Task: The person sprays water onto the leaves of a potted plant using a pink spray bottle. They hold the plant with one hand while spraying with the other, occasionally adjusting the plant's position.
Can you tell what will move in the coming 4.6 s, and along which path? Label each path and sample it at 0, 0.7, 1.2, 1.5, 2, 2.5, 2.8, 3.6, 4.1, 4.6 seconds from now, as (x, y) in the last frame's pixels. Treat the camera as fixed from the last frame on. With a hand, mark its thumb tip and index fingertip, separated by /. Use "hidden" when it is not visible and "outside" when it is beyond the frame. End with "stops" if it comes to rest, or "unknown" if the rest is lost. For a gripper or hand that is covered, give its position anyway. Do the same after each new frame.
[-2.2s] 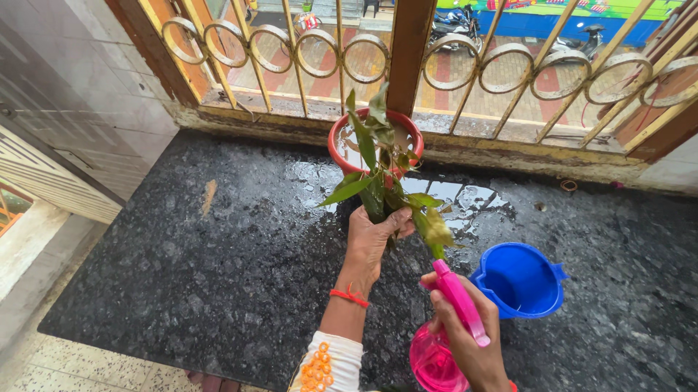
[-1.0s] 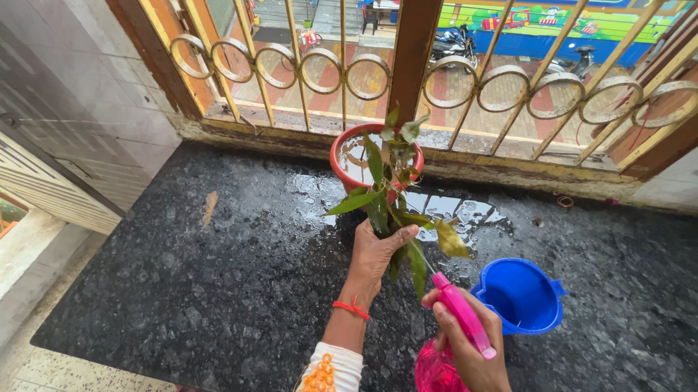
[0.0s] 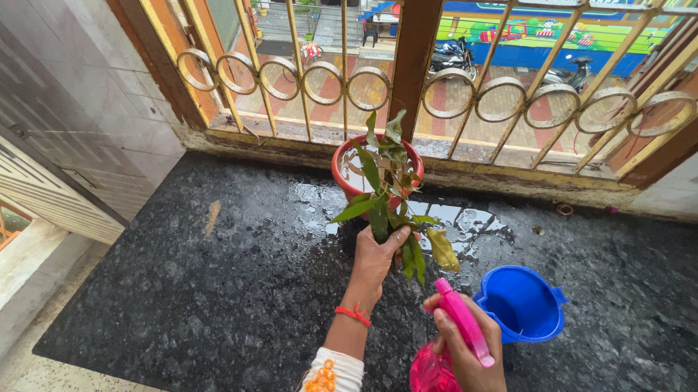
pink spray bottle: (447, 344) (448, 334) (451, 334) (444, 330) (432, 325) (428, 342) (422, 355) (423, 327) (416, 304) (417, 297)
leafy plant in a red pot: (378, 182) (378, 176) (379, 174) (382, 157) (382, 162) (372, 158) (376, 157) (368, 163) stops
yellow wilted leaf: (442, 249) (441, 254) hidden hidden hidden (449, 237) stops
left hand: (406, 229)/(408, 227) (406, 234)/(408, 229) (403, 221)/(403, 216) (375, 201)/(377, 197) (365, 141)/(381, 141) (370, 91)/(407, 78) (379, 80)/(410, 70) (387, 148)/(396, 142) (381, 164)/(390, 149) (374, 162)/(390, 152)
right hand: (439, 312)/(432, 304) (437, 305)/(432, 302) (443, 307)/(438, 292) (438, 326)/(437, 291) (431, 320)/(432, 274) (425, 336)/(430, 297) (419, 353)/(424, 312) (412, 330)/(417, 297) (408, 301)/(409, 278) (406, 294)/(405, 279)

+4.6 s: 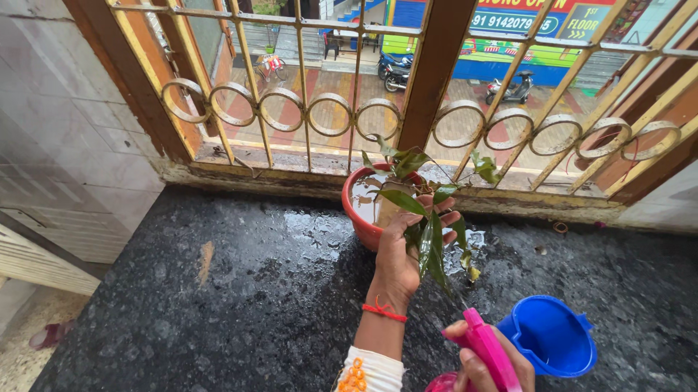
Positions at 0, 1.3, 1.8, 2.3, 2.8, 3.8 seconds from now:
pink spray bottle: (478, 356) (466, 343) (488, 323) (512, 305) (481, 316) (485, 270)
leafy plant in a red pot: (395, 200) (394, 200) (394, 190) (394, 190) (394, 190) (396, 183)
yellow wilted leaf: (469, 267) (469, 267) (469, 267) (449, 235) (390, 205) hidden
left hand: (415, 210)/(430, 198) (424, 216)/(417, 187) (479, 279)/(473, 270) (469, 269)/(447, 238) (408, 241)/(404, 242) (429, 172)/(438, 167)
right hand: (466, 355)/(459, 335) (452, 339)/(448, 322) (473, 324)/(471, 307) (484, 305)/(482, 290) (460, 324)/(460, 306) (466, 262)/(461, 257)

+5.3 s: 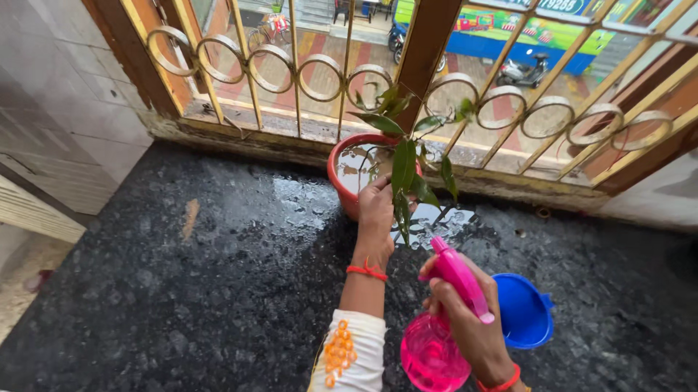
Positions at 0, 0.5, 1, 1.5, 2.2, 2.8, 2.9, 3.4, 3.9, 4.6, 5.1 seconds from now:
pink spray bottle: (445, 318) (448, 344) (444, 340) (447, 336) (452, 323) (450, 338) (449, 338) (447, 343) (449, 342) (452, 338) (449, 334)
left hand: (401, 177)/(409, 176) (398, 182)/(407, 178) (403, 186)/(409, 182) (401, 187)/(405, 181) (401, 185)/(408, 179) (401, 191)/(407, 184) (400, 191)/(404, 184) (398, 188)/(403, 182) (398, 188)/(404, 182) (395, 191)/(401, 185) (387, 187)/(394, 184)
right hand: (434, 279)/(425, 269) (435, 296)/(428, 290) (437, 295)/(430, 285) (431, 296)/(425, 282) (438, 286)/(431, 275) (442, 298)/(434, 290) (438, 295)/(429, 293) (437, 300)/(430, 295) (442, 300)/(435, 294) (442, 296)/(435, 285) (441, 295)/(434, 283)

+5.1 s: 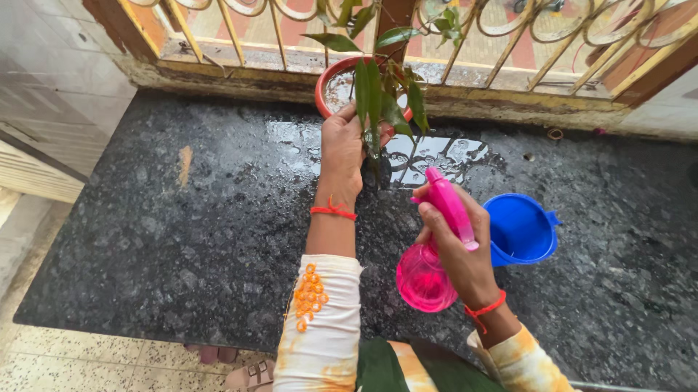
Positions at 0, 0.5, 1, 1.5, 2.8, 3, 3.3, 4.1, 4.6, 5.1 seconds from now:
pink spray bottle: (435, 244) (435, 248) (426, 249) (414, 231) (315, 163) (311, 168) (327, 180) (340, 176) (317, 145) (332, 156)
leafy plant in a red pot: (366, 95) (368, 100) (369, 98) (369, 83) (361, 77) (362, 80) (364, 80) (356, 60) (365, 71) (363, 75)
left hand: (369, 104)/(377, 101) (348, 105)/(357, 102) (355, 107)/(365, 104) (370, 138)/(360, 106) (334, 149)/(307, 100) (328, 146)/(303, 106) (350, 164)/(339, 123) (361, 147)/(355, 123) (347, 108)/(355, 99) (345, 123)/(352, 107)
right hand: (425, 206)/(419, 195) (428, 204)/(419, 196) (408, 212)/(402, 206) (396, 214)/(405, 180) (373, 39)/(373, 50) (369, 57)/(366, 63) (351, 78)/(353, 73) (355, 50)/(346, 51) (371, 71)/(365, 69) (371, 90)/(365, 94)

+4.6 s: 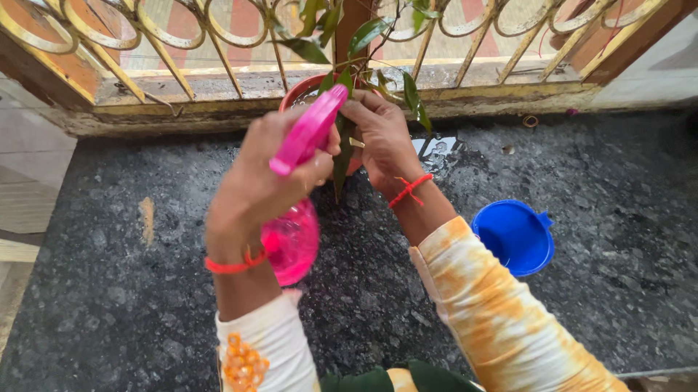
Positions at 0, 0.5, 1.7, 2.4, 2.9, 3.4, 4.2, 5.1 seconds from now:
pink spray bottle: (294, 201) (314, 211) (329, 238) (330, 242) (326, 240) (289, 209) (320, 239) (335, 243)
leafy plant in a red pot: (336, 100) (335, 105) (335, 109) (333, 111) (336, 109) (331, 112) (340, 118) (344, 114)
left hand: (322, 155)/(330, 142) (323, 172)/(328, 153) (349, 204)/(350, 182) (349, 215)/(350, 190) (348, 215)/(351, 184) (331, 174)/(329, 159) (349, 190)/(331, 177) (354, 198)/(351, 179)
right hand: (343, 99)/(336, 97) (346, 121)/(340, 124) (343, 149)/(344, 135) (343, 154)/(341, 142) (346, 156)/(343, 145) (337, 165)/(336, 142) (367, 157)/(356, 157) (345, 140)/(339, 138)

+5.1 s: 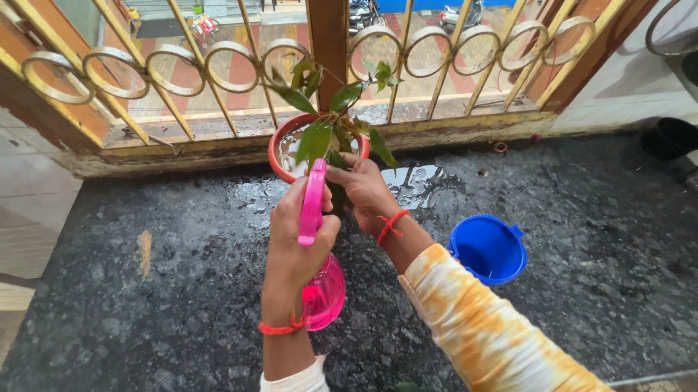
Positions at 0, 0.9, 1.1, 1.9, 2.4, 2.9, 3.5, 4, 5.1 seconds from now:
pink spray bottle: (315, 254) (315, 252) (312, 251) (312, 243) (318, 249) (325, 243) (319, 238) (324, 234) (328, 239)
left hand: (330, 213)/(327, 196) (326, 211)/(323, 194) (323, 211)/(322, 197) (324, 213)/(319, 194) (329, 211)/(326, 200) (335, 206)/(333, 196) (328, 204)/(326, 187) (345, 205)/(343, 181) (340, 207)/(337, 187)
right hand: (323, 165)/(318, 164) (324, 161)/(317, 151) (328, 160)/(318, 144) (320, 161)/(310, 149) (314, 165)/(304, 156) (322, 162)/(313, 154) (333, 153)/(318, 148) (329, 163)/(318, 156) (337, 155)/(321, 150)

